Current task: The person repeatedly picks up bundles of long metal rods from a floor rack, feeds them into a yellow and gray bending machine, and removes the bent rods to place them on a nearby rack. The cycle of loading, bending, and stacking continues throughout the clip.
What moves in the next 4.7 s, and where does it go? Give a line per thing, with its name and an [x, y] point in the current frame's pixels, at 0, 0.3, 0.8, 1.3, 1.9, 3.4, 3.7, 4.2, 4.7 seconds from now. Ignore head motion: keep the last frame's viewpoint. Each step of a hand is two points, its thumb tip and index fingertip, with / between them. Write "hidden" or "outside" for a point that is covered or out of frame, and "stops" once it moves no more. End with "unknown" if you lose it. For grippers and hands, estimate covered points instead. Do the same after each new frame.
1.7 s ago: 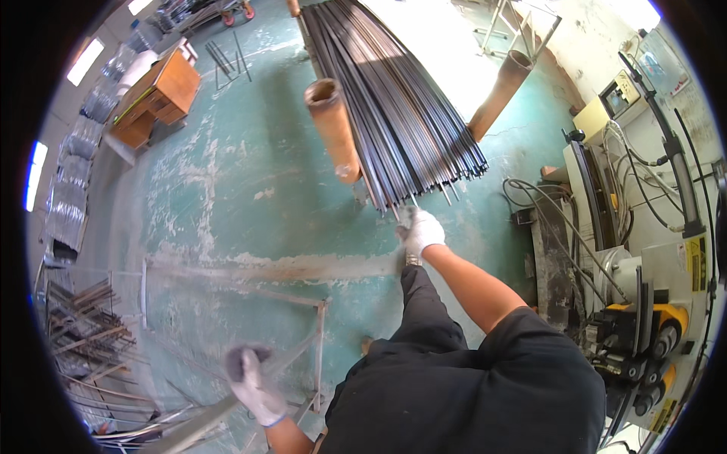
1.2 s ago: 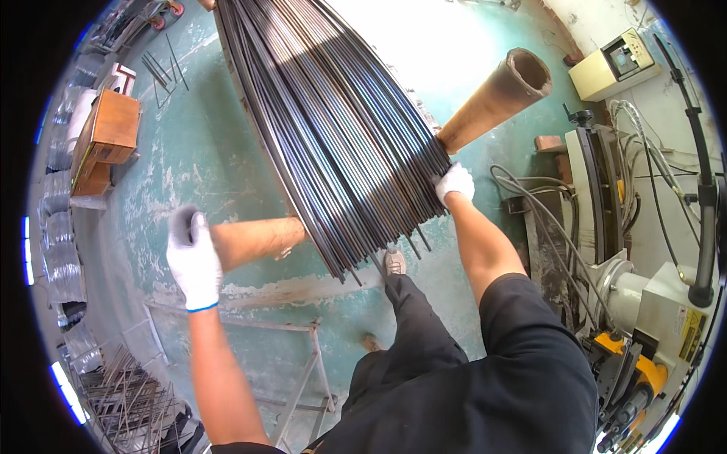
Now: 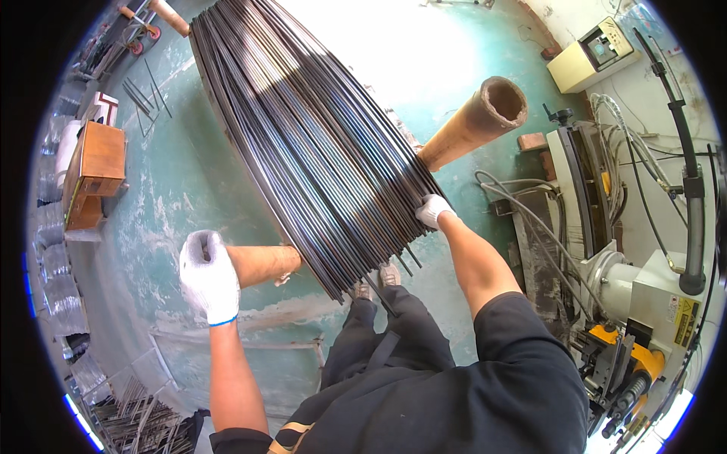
bundle of long dark metal rods: hidden [336, 138] [352, 151] [383, 236] [495, 295] [576, 355] [576, 363] [594, 382] [594, 360]
left hand: [211, 237]/[209, 238] [213, 240]/[210, 239] [351, 265]/[348, 262] [423, 260]/[421, 263] [629, 321]/[632, 313] [639, 228]/[640, 235] [640, 259]/[639, 264] [639, 250]/[638, 254] [646, 273]/[642, 280]
right hand: [420, 210]/[422, 208] [402, 217]/[405, 220] [430, 321]/[444, 321] [464, 409]/[471, 408] [553, 428]/[556, 426] [600, 401]/[602, 395] [601, 400]/[602, 395] [579, 406]/[575, 402] [550, 372]/[544, 367]

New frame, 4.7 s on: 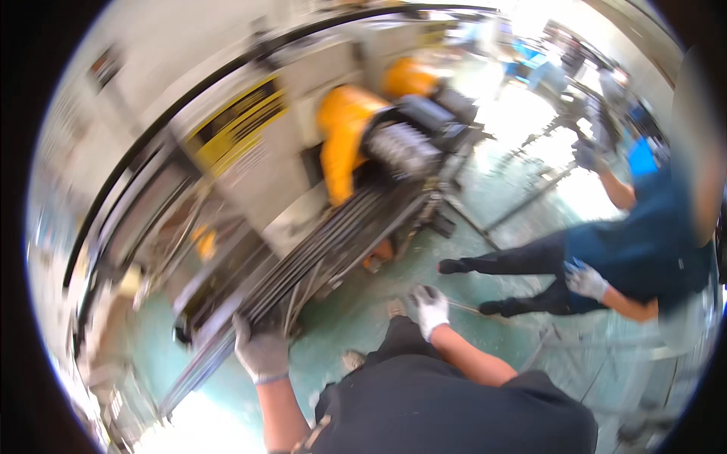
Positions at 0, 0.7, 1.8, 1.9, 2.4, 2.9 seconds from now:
bundle of long dark metal rods: [381, 199] [320, 240] [362, 208] [379, 200] [384, 192] [415, 186]
left hand: [236, 316]/[246, 297] [163, 407]/[161, 394] [160, 405]/[155, 394] [161, 403]/[155, 393] [162, 415]/[162, 400] [289, 355]/[294, 347]
right hand: [417, 287]/[415, 289] [397, 299]/[398, 297] [390, 312]/[392, 309] [393, 315]/[395, 314] [382, 315]/[386, 319] [410, 264]/[413, 266]

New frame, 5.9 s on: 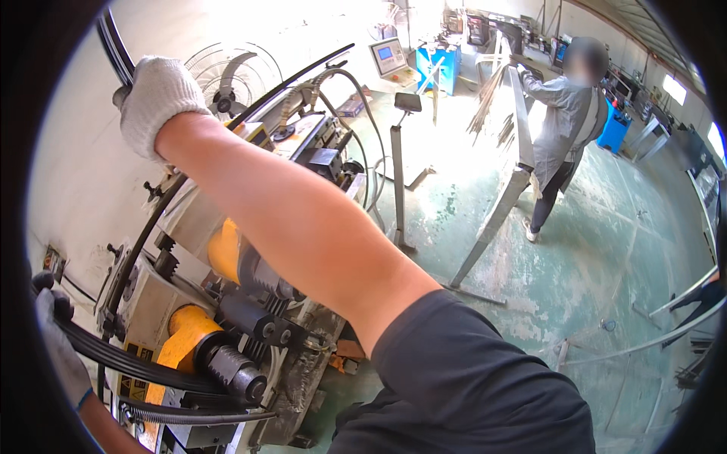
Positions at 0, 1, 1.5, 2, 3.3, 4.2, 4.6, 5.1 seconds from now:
bundle of long dark metal rods: [273, 358] [268, 328] [266, 333] [238, 368] [330, 451] hidden hidden hidden
left hand: [43, 287]/[42, 282] [41, 280]/[44, 276] [56, 315]/[56, 304] [77, 323]/[73, 317] outside unknown
right hand: [130, 106]/[137, 107] [146, 87]/[149, 88] [315, 316]/[312, 310] [283, 296]/[278, 288] [321, 313]/[312, 307] unknown

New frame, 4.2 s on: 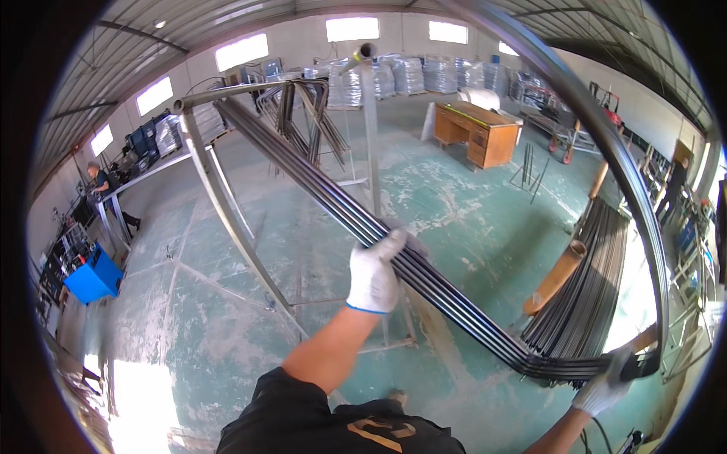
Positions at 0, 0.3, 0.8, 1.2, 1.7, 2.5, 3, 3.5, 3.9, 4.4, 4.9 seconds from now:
bundle of long dark metal rods: [579, 369] [520, 195] [325, 151] [450, 166] hidden hidden hidden hidden hidden hidden hidden
bundle of long dark metal rods: hidden hidden hidden hidden hidden [571, 284] [577, 308] [572, 331] [595, 423] outside hidden
left hand: [403, 232]/[406, 235] [290, 189]/[297, 185] [295, 251]/[301, 253] [484, 233]/[479, 236] [574, 247]/[575, 243] [581, 248]/[584, 244] [563, 316]/[558, 322] [585, 325]/[582, 329] [649, 359]/[649, 365] [671, 392]/[669, 400] unknown
right hand: [624, 353]/[622, 354] [513, 82]/[523, 92] [389, 266]/[396, 256] [528, 341]/[547, 346] [531, 321]/[549, 328] [547, 323]/[543, 327] [542, 388]/[537, 403] outside outside unknown

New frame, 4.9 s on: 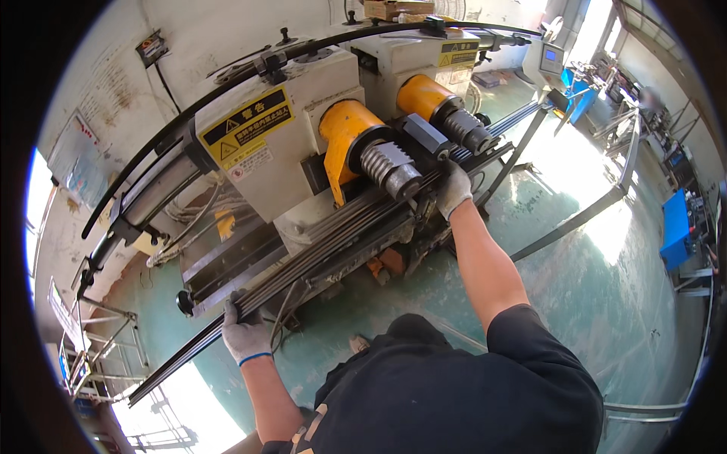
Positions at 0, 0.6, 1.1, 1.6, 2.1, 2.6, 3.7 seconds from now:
bundle of long dark metal rods: [392, 202] [412, 190] [419, 188] [396, 191] [358, 215] [391, 205] [438, 204]
left hand: [226, 304]/[232, 294] [195, 307]/[201, 296] [218, 291]/[223, 280] [240, 280]/[249, 267] [147, 353]/[150, 341] [144, 364]/[143, 352] [238, 308]/[244, 296]
right hand: [444, 161]/[435, 157] [439, 168]/[431, 169] [461, 190]/[453, 189] [433, 235]/[428, 238] [432, 285]/[431, 292] [425, 315]/[431, 318] [430, 257]/[434, 259]

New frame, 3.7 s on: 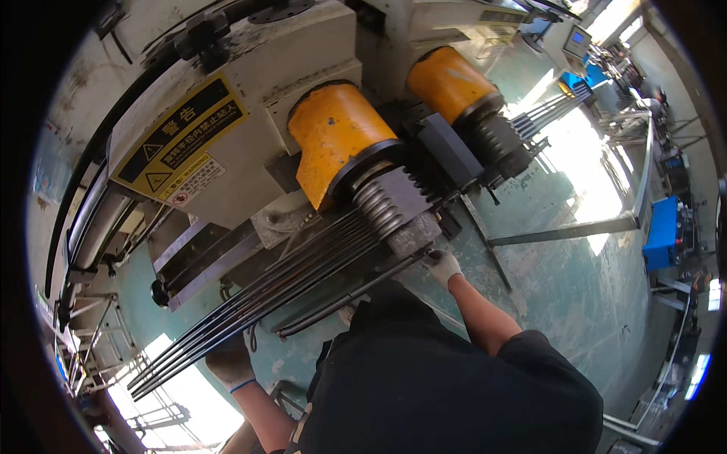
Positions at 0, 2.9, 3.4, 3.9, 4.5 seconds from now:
bundle of long dark metal rods: [437, 193] [373, 152] [370, 154] [356, 162] [393, 190]
right hand: [423, 256]/[426, 255] [446, 146]/[443, 134] [444, 146]/[440, 133] [440, 152]/[435, 144] [442, 159]/[435, 152]

